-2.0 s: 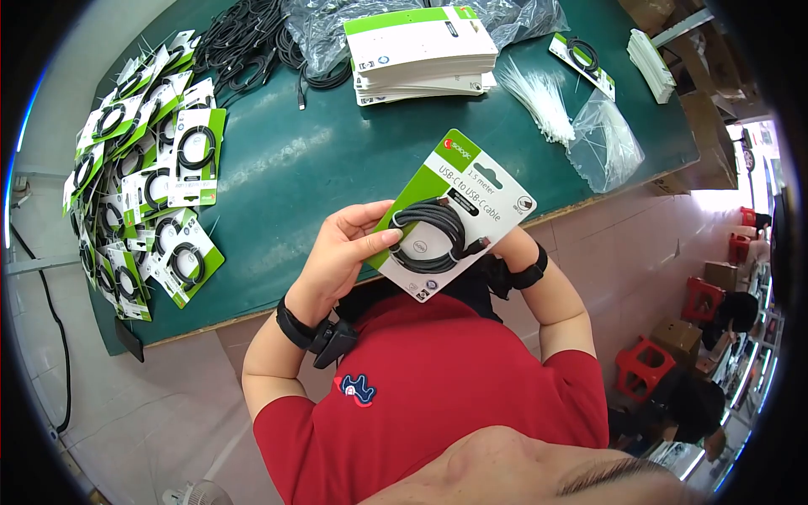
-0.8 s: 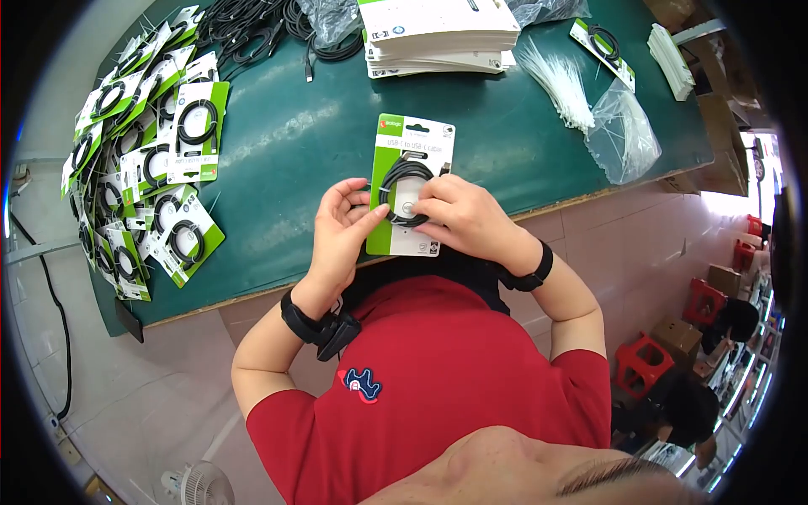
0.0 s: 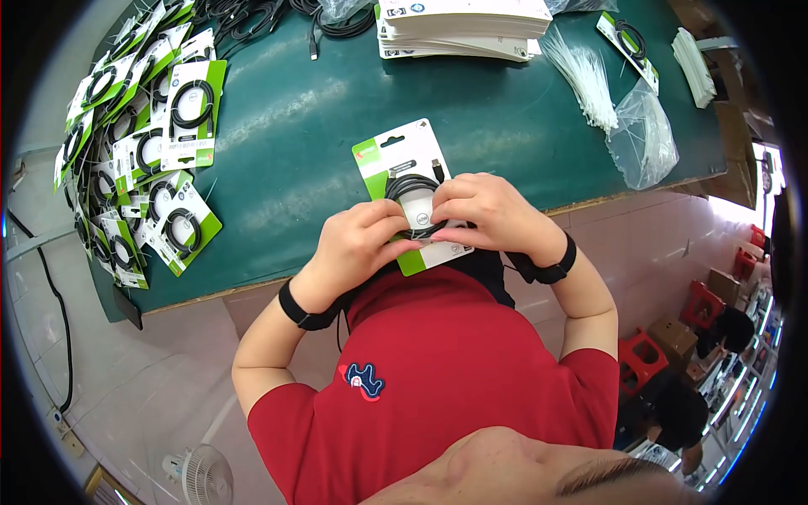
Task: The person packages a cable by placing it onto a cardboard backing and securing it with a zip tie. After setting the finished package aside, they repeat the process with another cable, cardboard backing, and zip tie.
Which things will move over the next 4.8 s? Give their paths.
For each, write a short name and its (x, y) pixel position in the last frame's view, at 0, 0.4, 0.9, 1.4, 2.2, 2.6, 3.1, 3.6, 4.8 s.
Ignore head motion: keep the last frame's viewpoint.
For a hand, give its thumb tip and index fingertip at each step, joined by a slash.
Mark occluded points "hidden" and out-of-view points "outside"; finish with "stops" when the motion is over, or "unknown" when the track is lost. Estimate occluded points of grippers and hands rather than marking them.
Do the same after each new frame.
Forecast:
green and white cardboard backing: (412, 196) (413, 201) (415, 202) (416, 205) (422, 206) (423, 207) (423, 201) (424, 203) (421, 190)
left hand: (408, 239)/(402, 220) (380, 193)/(396, 165) (383, 195)/(386, 177) (400, 204)/(400, 188) (419, 235)/(418, 219) (418, 252)/(415, 234) (423, 249)/(423, 233) (421, 251)/(422, 236) (407, 235)/(411, 213)
right hand: (441, 234)/(442, 217) (415, 193)/(408, 176) (418, 197)/(411, 182) (417, 194)/(414, 182) (447, 248)/(442, 235) (451, 249)/(448, 235) (447, 229)/(449, 213) (435, 199)/(430, 181) (446, 247)/(440, 234)

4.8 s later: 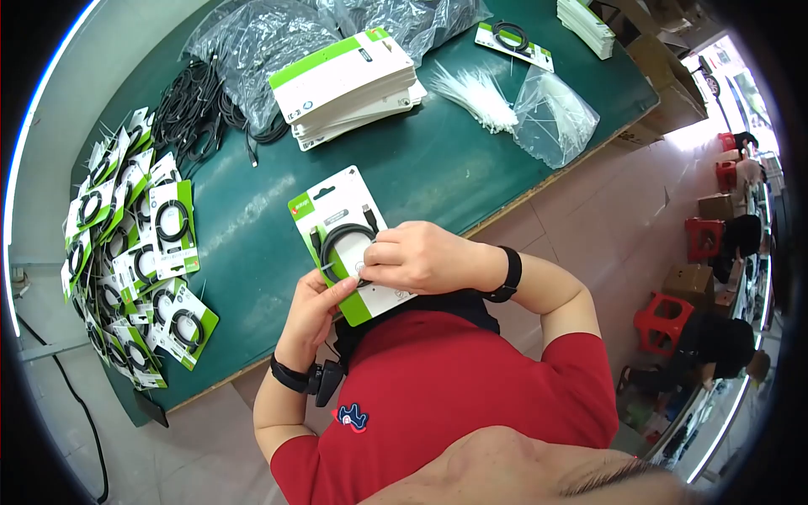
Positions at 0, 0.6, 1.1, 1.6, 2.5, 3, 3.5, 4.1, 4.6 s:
green and white cardboard backing: (351, 245) (345, 243) (353, 264) (413, 296) (396, 320) (391, 342) (394, 342) (386, 339) (391, 336)
coiled black USB cable: (350, 255) (349, 261) (367, 285) hidden hidden hidden hidden hidden hidden
white zip tie: hidden hidden (437, 140) (379, 237) (371, 234) (381, 233) (381, 230) (381, 226) (379, 234)
left hand: (353, 283)/(354, 267) (356, 289)/(355, 266) (369, 297)/(369, 276) (386, 308)/(392, 292) (385, 319)/(388, 299) (380, 325)/(381, 307) (382, 325)/(383, 307) (381, 318)/(378, 296) (390, 323)/(382, 298)
right hand: (383, 282)/(372, 274) (485, 120)/(481, 120) (448, 125)/(449, 122) (378, 213)/(374, 206) (374, 216)/(374, 221) (381, 214)/(381, 217) unknown

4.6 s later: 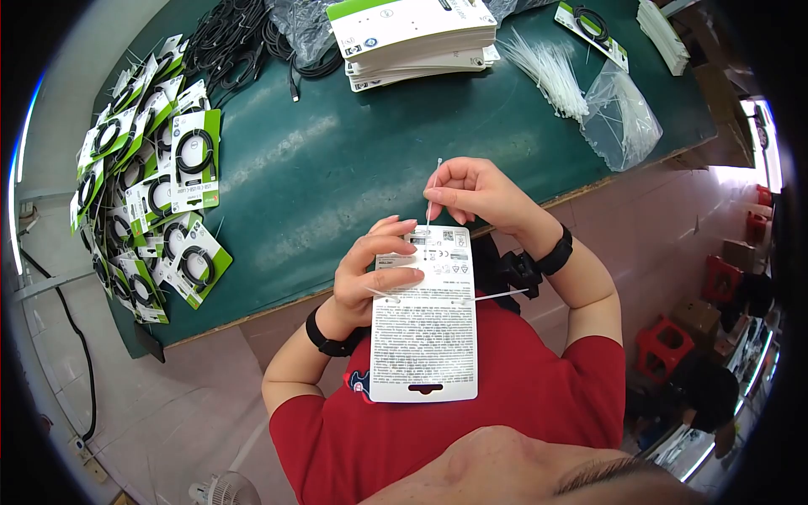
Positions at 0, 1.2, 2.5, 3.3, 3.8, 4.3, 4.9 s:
green and white cardboard backing: (424, 316) (357, 180) (357, 144) (449, 218) (375, 156) (373, 167) (376, 172)
coiled black USB cable: hidden (380, 209) (372, 171) (383, 178) stops
white zip tie: (431, 199) hidden (409, 224) (409, 220) (409, 218) (411, 208) (408, 210)
left hand: (425, 300)/(424, 274) (389, 241)/(380, 199) (379, 208)/(371, 185) (379, 220)/(388, 200) (391, 215)/(382, 194) (390, 205)/(385, 187) (386, 202)/(385, 188)
right hand: (430, 194)/(429, 197) (429, 218)/(423, 214) (438, 233)/(433, 223) (438, 193)/(401, 184) (423, 231)/(418, 225) (419, 219)/(415, 215) (417, 221)/(415, 215)

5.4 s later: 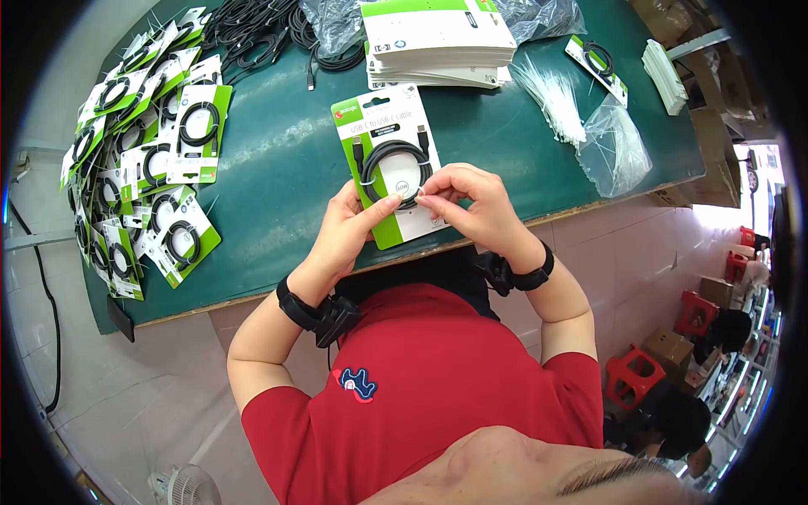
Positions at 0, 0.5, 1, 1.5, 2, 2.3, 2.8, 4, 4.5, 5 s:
green and white cardboard backing: (390, 164) (386, 161) (381, 152) (397, 161) (416, 209) (380, 151) (390, 172) (109, 95) stops
coiled black USB cable: (396, 173) (393, 169) (381, 161) (392, 171) (406, 209) (380, 178) (387, 188) (112, 92) stops
white zip tie: (414, 198) (409, 197) (392, 192) (399, 203) (396, 210) (393, 215) (394, 224) hidden hidden hidden
coiled black USB cable: hidden hidden hidden hidden hidden hidden hidden hidden (277, 94) (320, 135)
coiled black USB cable: hidden hidden hidden hidden hidden hidden hidden hidden (262, 76) (333, 140)
left hand: (396, 196)/(391, 180) (394, 193)/(389, 177) (381, 186)/(379, 170) (387, 191)/(396, 178) (391, 231)/(407, 203) (379, 211)/(375, 176) (383, 219)/(388, 196) (253, 75)/(248, 59) (284, 119)/(282, 107) (313, 162)/(319, 163)
right hand: (424, 203)/(427, 196) (418, 205)/(423, 199) (448, 185)/(454, 172) (441, 214)/(434, 193) (443, 198)/(443, 189) (442, 205)/(438, 181) (419, 235)/(418, 219) (441, 200)/(444, 198) stops

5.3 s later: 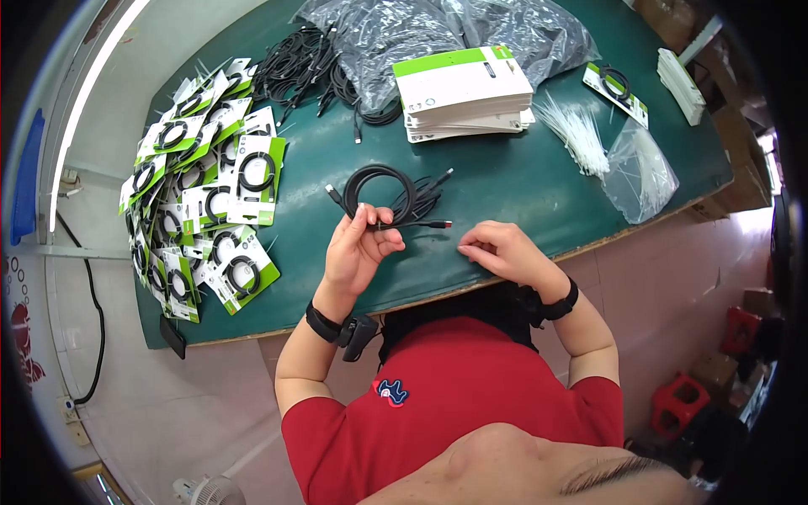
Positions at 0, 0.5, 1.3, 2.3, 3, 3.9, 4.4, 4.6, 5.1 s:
coiled black USB cable: (379, 197) (422, 231) (451, 213) (461, 217) (454, 230) (453, 235) (452, 238) (451, 238) (448, 251)
coiled black USB cable: (417, 202) (451, 219) (446, 250) stops
left hand: (358, 209)/(371, 223) (398, 235)/(412, 262) (395, 211)/(417, 184) (411, 182)/(441, 171) (388, 203)/(434, 179) (396, 206)/(437, 191) (427, 216)/(453, 207) (426, 216)/(449, 200) (432, 227)/(455, 213)
right hand: (465, 252)/(465, 244) (464, 237)/(446, 229) (476, 194)/(454, 182) (497, 199)/(473, 166) (483, 205)/(454, 180) (483, 219)/(455, 208) (477, 223)/(456, 203) (474, 226)/(456, 201) (469, 238)/(448, 220)

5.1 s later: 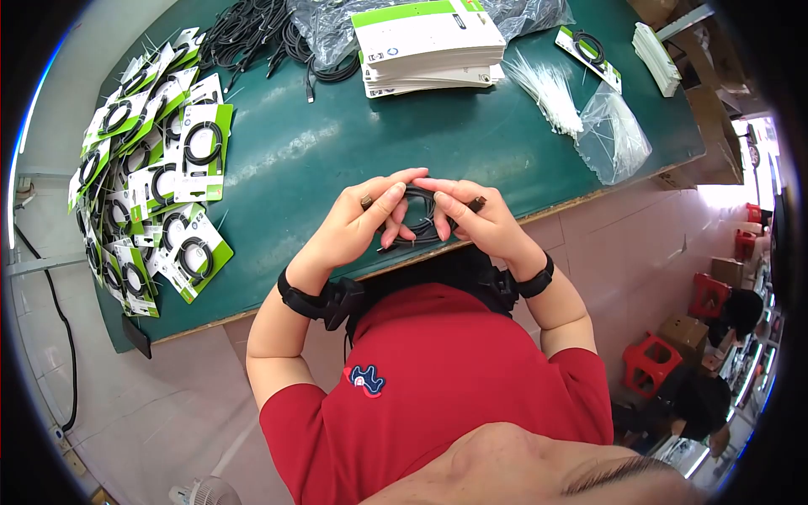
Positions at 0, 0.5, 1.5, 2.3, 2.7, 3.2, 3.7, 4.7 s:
coiled black USB cable: (417, 211) (416, 194) (431, 233) (520, 178) (464, 190) (412, 153) (419, 162) (405, 176)
coiled black USB cable: (412, 217) (412, 217) (412, 217) (413, 200) (333, 168) stops
left hand: (398, 184)/(422, 169) (378, 165)/(405, 153) (409, 192)/(445, 192) (421, 231)/(422, 211) (402, 198)/(396, 159) (357, 146)/(380, 119) (373, 136)/(398, 118) (368, 137)/(394, 133)
right hand: (440, 196)/(415, 177) (443, 162)/(420, 154) (456, 201)/(469, 239) (559, 162)/(549, 201) (505, 156)/(505, 201) (462, 114)/(416, 105) (464, 115)/(415, 119) (476, 156)/(491, 113)

